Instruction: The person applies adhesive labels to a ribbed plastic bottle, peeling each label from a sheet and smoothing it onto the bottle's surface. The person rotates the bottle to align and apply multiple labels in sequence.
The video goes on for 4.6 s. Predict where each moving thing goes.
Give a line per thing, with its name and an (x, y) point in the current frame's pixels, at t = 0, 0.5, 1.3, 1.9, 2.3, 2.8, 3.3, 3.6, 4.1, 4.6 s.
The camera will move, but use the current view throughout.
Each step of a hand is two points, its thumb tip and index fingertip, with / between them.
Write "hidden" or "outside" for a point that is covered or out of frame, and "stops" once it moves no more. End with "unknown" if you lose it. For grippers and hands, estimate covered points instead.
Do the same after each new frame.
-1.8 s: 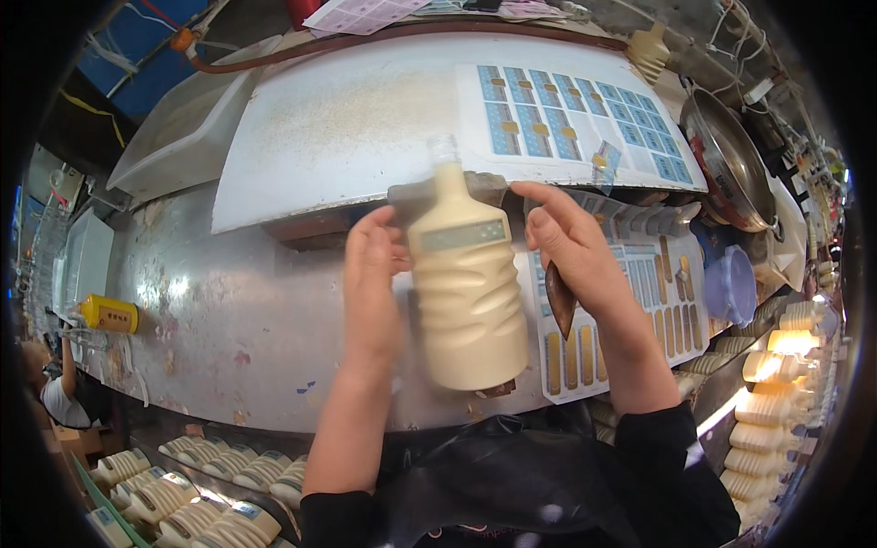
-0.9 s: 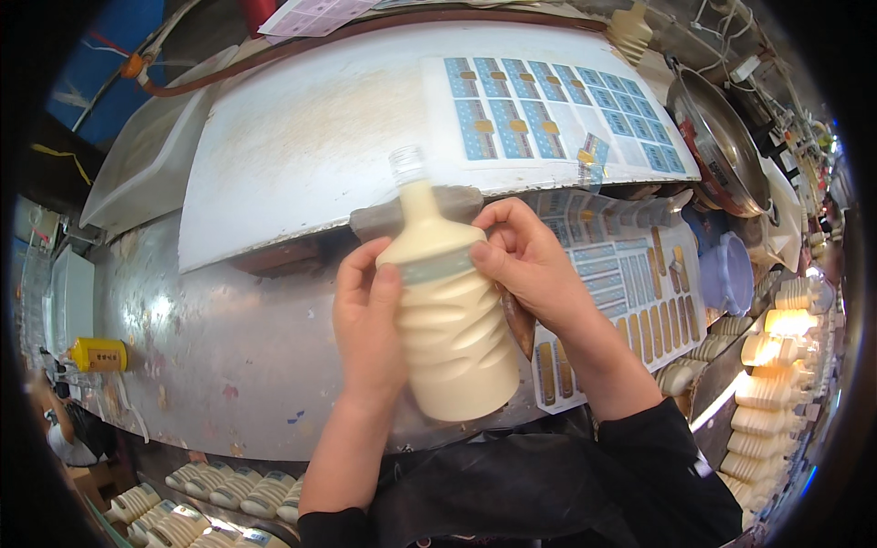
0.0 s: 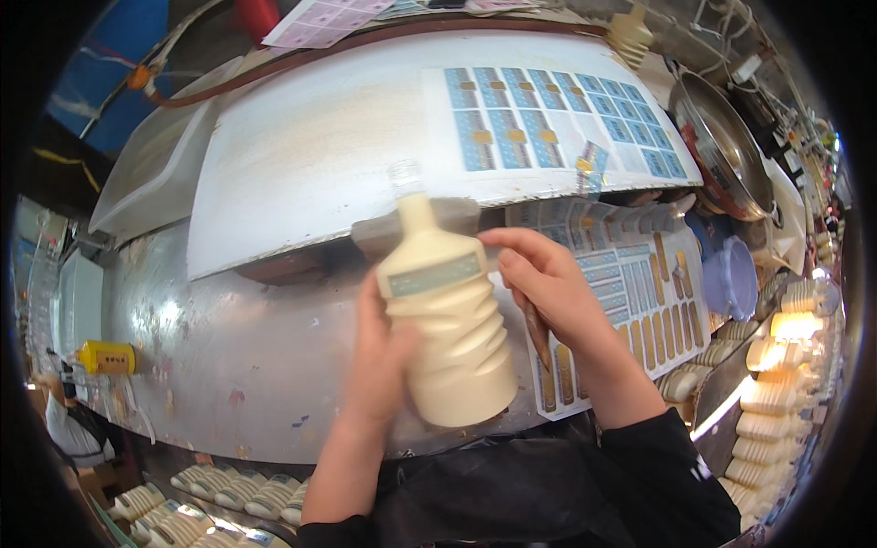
brown flat scraper: (536, 330) (539, 339) (483, 345) (514, 329) (513, 338) (515, 334) (528, 330) (528, 329) (537, 322) (531, 342)
long blue-green strip label: (433, 275) (456, 268) (455, 272) (449, 273) (446, 275) (438, 276) (445, 275) (446, 274) (452, 272) (437, 275)
left hand: (415, 315)/(391, 264) (468, 327)/(411, 274) (415, 278)/(409, 254) (409, 269)/(406, 247) (422, 268)/(411, 248) (393, 266)/(411, 250) (400, 275)/(409, 253) (395, 274)/(397, 250) (404, 297)/(386, 263) (413, 316)/(372, 269)
right hand: (499, 254)/(481, 240) (498, 280)/(490, 242) (432, 271)/(467, 237) (464, 257)/(486, 229) (453, 272)/(481, 241) (457, 266)/(479, 237) (477, 266)/(478, 241) (476, 264)/(478, 239) (497, 242)/(484, 236) (494, 258)/(475, 234)

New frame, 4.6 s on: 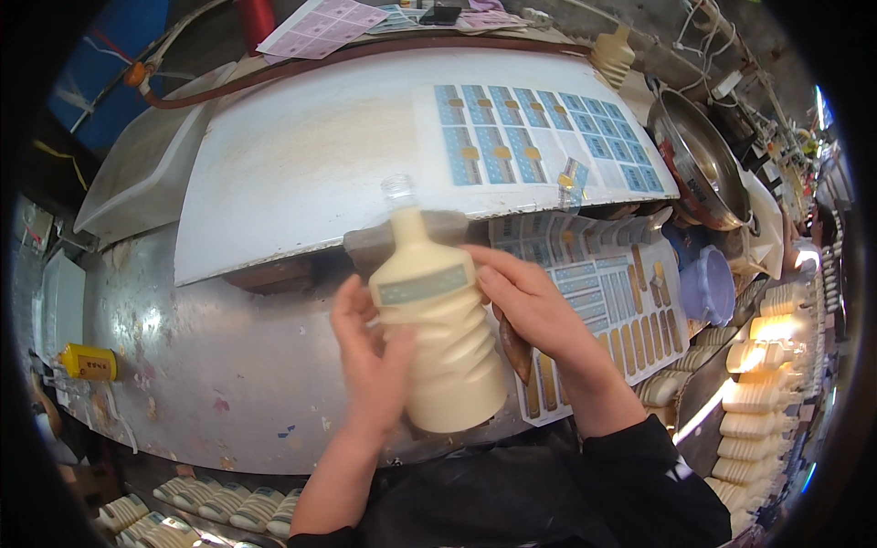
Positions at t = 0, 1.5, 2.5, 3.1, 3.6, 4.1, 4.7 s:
brown flat scraper: (515, 349) (499, 353) (507, 340) (505, 338) (498, 339) (501, 339) (407, 222)
left hand: (401, 325)/(360, 279) (428, 341)/(345, 280) (444, 359)/(378, 288) (432, 351)/(365, 287) (354, 277)/(382, 267) (367, 274)/(389, 266) (387, 281)/(386, 265)
right hand: (479, 269)/(460, 246) (454, 278)/(454, 261) (464, 260)/(450, 257) (466, 260)/(449, 253) (460, 261)/(450, 256) (454, 264)/(448, 254) (431, 229)/(437, 187)

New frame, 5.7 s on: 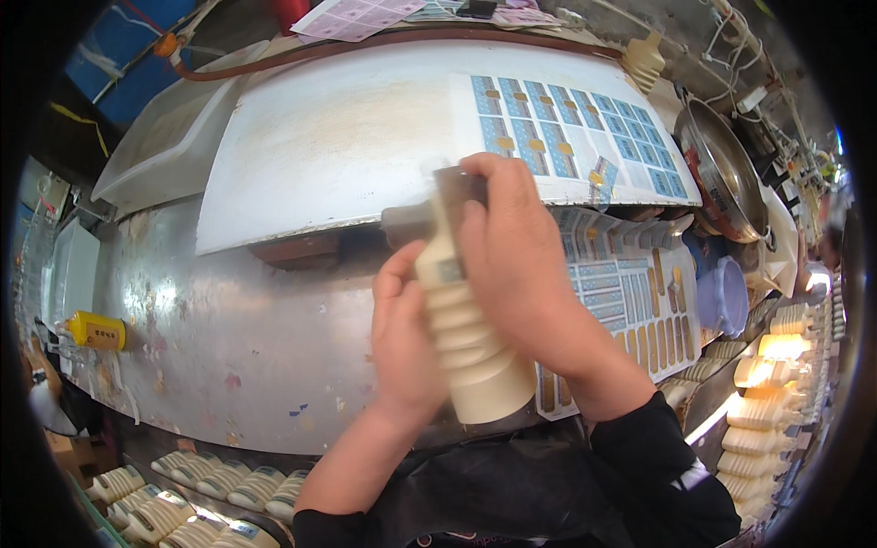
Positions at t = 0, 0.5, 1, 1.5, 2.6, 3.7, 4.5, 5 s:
cream ribbed bottle: (470, 325) (470, 328) (469, 322) (460, 320) (451, 313) (447, 315) (445, 314) (445, 308)
brown flat scraper: (459, 199) (441, 202) (501, 210) (521, 221) (415, 295) (587, 267) (647, 254) (602, 346)
long blue-green strip label: (449, 270) (458, 269) (465, 268) (446, 270) (444, 264) (434, 261) (429, 261) (436, 249)
blue barcode label: (660, 182) (660, 182) (660, 182) (660, 182) (660, 182) (660, 182) (652, 186) (573, 292)
left hand: (411, 283)/(423, 243) (398, 270)/(427, 245) (422, 264)/(421, 247) (463, 340)/(401, 265) (456, 341)/(411, 288) (457, 353)/(389, 282) (457, 378)/(383, 317) (447, 389)/(396, 337)
right hand: (473, 211)/(471, 170) (460, 218)/(455, 173) (518, 211)/(518, 179) (527, 232)/(533, 188) (429, 357)/(421, 345) (601, 226)/(588, 224) (652, 219)/(654, 198) (590, 293)/(579, 287)

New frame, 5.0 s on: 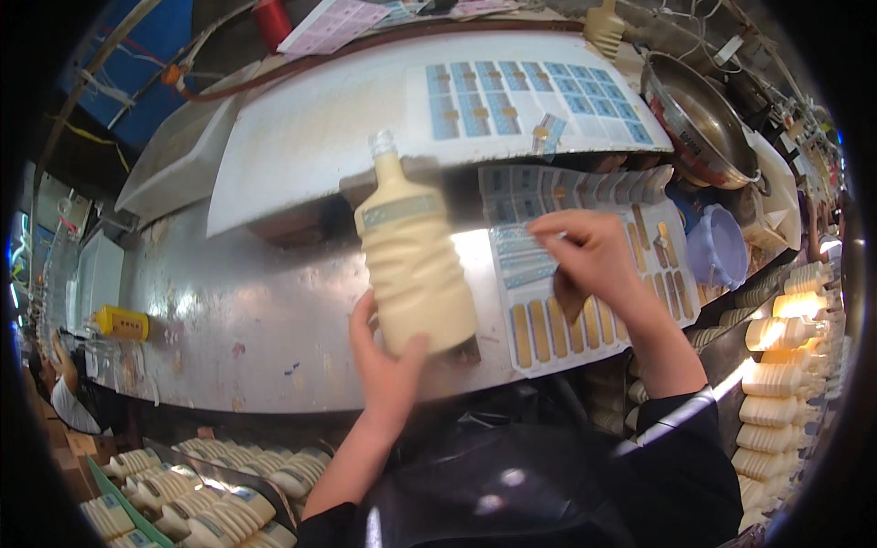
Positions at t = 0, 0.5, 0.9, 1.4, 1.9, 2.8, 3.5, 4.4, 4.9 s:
brown flat scraper: (570, 292) (531, 338) (497, 373) (495, 375) (489, 373) (490, 375) (498, 373) (496, 369) (502, 319)
blue barcode label: (528, 236) (430, 318) (432, 319) stops
left hand: (419, 338)/(373, 292) (421, 315)/(379, 282) (417, 317)/(373, 283) (424, 321)/(372, 282) (415, 318)/(371, 284) (417, 312)/(374, 281) (422, 327)/(376, 284) (442, 331)/(379, 281) (447, 331)/(378, 280)
right hand: (550, 239)/(538, 233) (482, 334)/(460, 324) (458, 327)/(470, 282) (448, 329)/(458, 285) (444, 324)/(457, 278) (446, 321)/(460, 276) (452, 321)/(460, 277) (452, 314)/(463, 291) (486, 279)/(476, 261)

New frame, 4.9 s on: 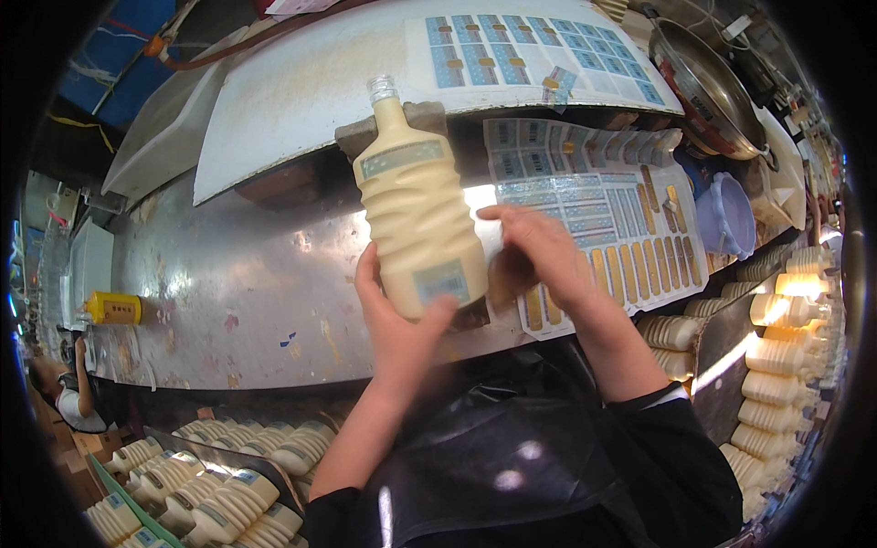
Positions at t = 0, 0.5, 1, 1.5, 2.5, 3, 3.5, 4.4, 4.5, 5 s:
cream ribbed bottle: (417, 218) (420, 216) (418, 217) (420, 214) (407, 218) (406, 214) (411, 214) (398, 227) (394, 230) (406, 232)
brown flat scraper: (510, 278) (490, 276) (470, 275) (409, 306) (425, 291) (424, 338) (494, 261) (506, 342) (505, 344) (509, 263)
long blue-green strip label: (401, 158) (405, 156) (404, 156) (403, 153) (387, 163) (401, 155) (408, 155) (379, 174) (375, 178) (384, 184)
blue barcode label: (441, 284) (444, 281) (435, 289) (441, 272) (416, 277) (440, 277) (447, 282) (393, 309) (387, 312) (413, 313)
left hand: (451, 293)/(374, 242) (361, 272)/(364, 238) (400, 268)/(369, 236) (359, 278)/(370, 255) (415, 302)/(371, 259) (405, 304)/(369, 264) (433, 309)/(382, 263) (404, 309)/(370, 269) (400, 311)/(362, 270) (425, 312)/(380, 271)
right hand: (492, 235)/(480, 217) (452, 347)/(435, 329) (483, 272)/(494, 240) (431, 357)/(418, 335) (457, 319)/(443, 302) (459, 346)/(448, 333) (504, 247)/(488, 232) (484, 270)/(458, 231) (482, 272)/(455, 234) (479, 187)/(464, 172)

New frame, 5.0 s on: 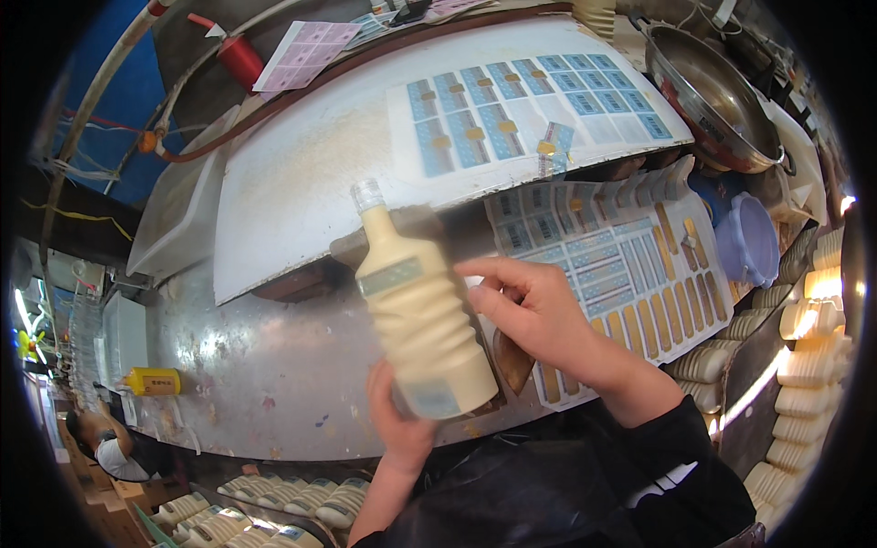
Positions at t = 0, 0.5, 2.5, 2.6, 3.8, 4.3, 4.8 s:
brown flat scraper: (513, 362) (499, 325) (481, 329) (481, 329) (494, 323) (449, 368) (743, 107)
long blue-green strip label: (391, 277) (404, 284) (422, 269) (422, 269) (439, 259) (371, 296) (715, 79)
blue barcode label: (432, 399) (453, 399) (449, 393) stops
left hand: (444, 396)/(397, 363) (457, 408)/(402, 371) (396, 273)/(395, 252) (396, 272)/(397, 251) (412, 265)/(417, 256) (347, 293)/(363, 269) (371, 291)/(368, 270)
right hand: (477, 290)/(462, 271) (457, 260)/(440, 232) (444, 267)/(442, 255) (444, 267)/(442, 255) (453, 263)/(456, 248) (398, 295)/(403, 292) (725, 73)/(726, 82)

